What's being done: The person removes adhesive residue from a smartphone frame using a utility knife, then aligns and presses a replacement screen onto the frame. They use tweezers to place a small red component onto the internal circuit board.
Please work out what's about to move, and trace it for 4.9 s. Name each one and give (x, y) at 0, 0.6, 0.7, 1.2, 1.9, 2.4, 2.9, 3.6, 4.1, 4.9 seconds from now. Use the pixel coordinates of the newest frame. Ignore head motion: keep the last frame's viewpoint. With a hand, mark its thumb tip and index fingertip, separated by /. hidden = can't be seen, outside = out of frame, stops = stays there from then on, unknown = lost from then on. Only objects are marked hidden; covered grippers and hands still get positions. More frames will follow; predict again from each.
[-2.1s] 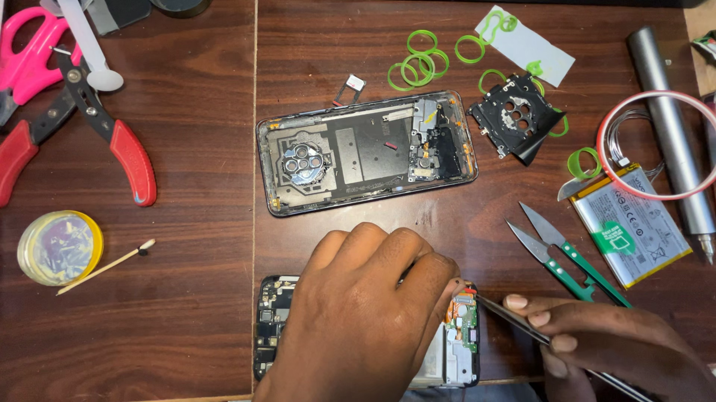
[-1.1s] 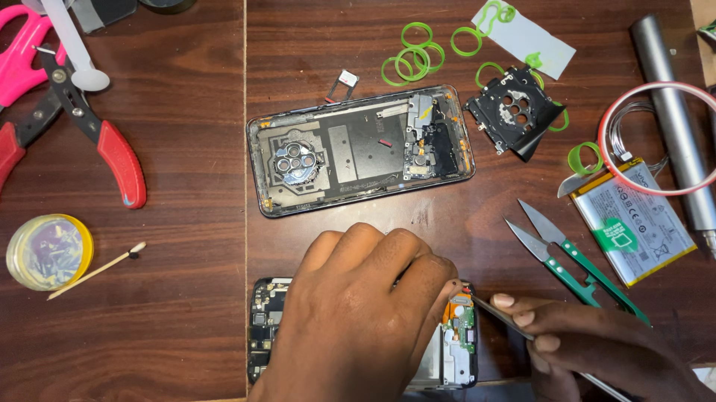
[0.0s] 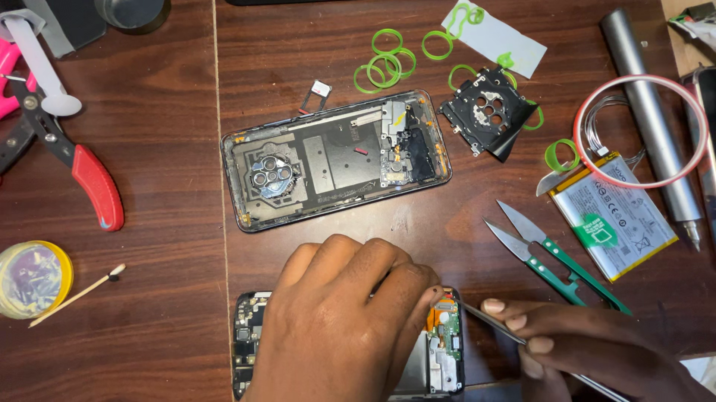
opened smartphone with orange flex cables: (348, 344) (348, 343) (349, 344) (347, 344) (350, 345) (354, 344) (354, 344) (354, 343) (353, 338) (352, 330)
metal tweezers: (535, 348) (551, 345) (551, 346) (548, 343) (548, 343) (545, 342) (545, 344) (540, 343) (559, 336) (551, 312)
left hand: (436, 297)/(423, 288) (434, 298)/(421, 286) (436, 298)/(423, 289) (431, 299)/(419, 287) (432, 295)/(422, 286) (437, 294)/(428, 285) (438, 291)/(432, 283) (436, 291)/(429, 282) (436, 286)/(428, 277) (424, 277)/(414, 265)
right hand: (560, 389)/(553, 349) (558, 341)/(533, 318) (550, 337)/(527, 320) (585, 371)/(551, 338) (575, 366)/(540, 340) (553, 359)/(553, 337) (556, 366)/(537, 332) (516, 327)/(526, 314) (518, 336)/(505, 300) (533, 302)/(555, 298)

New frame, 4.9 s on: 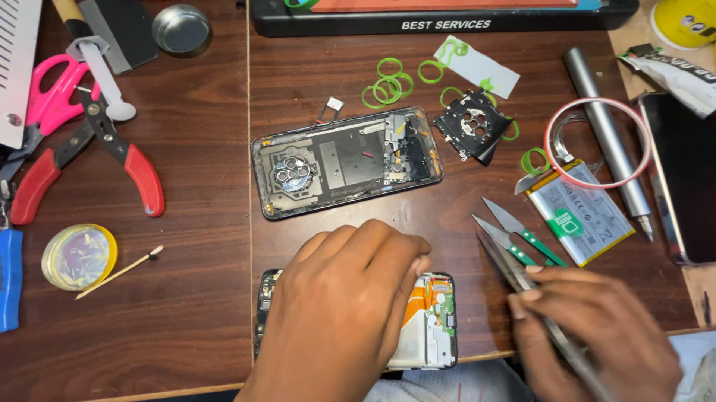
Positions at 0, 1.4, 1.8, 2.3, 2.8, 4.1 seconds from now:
opened smartphone with orange flex cables: (356, 319) (385, 362) (390, 366) (478, 387) (502, 390) outside
metal tweezers: (537, 307) (481, 250) stops
left hand: (421, 271)/(412, 260) (399, 347)/(417, 298) (412, 354)/(426, 302) (435, 398)/(430, 323) (434, 361)/(446, 346) (437, 370)/(441, 371)
right hand: (521, 302)/(541, 296) (497, 330)/(480, 298) (495, 325)/(483, 297) (483, 347)/(467, 306) (491, 345)/(475, 311) (492, 383)/(468, 334)

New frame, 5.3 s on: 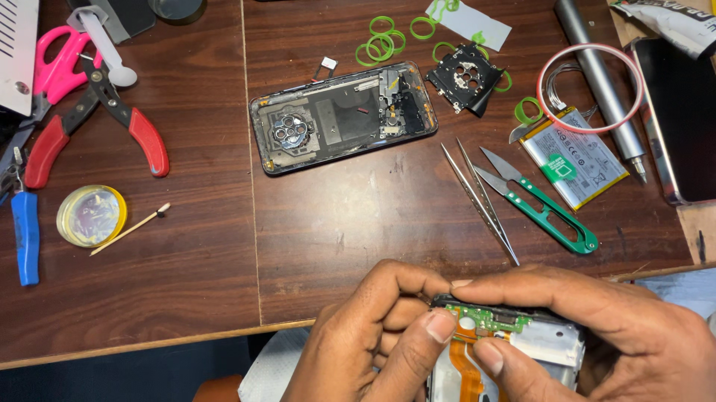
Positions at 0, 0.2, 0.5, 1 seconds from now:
opened smartphone with orange flex cables: (503, 357) (500, 358) (491, 354) (484, 349)
left hand: (438, 313)/(443, 295) (437, 310)/(440, 299) (435, 303)/(434, 292) (423, 297)/(437, 285)
right hand: (485, 349)/(473, 290) (475, 348)/(470, 288) (473, 347)/(466, 284) (467, 348)/(463, 278)

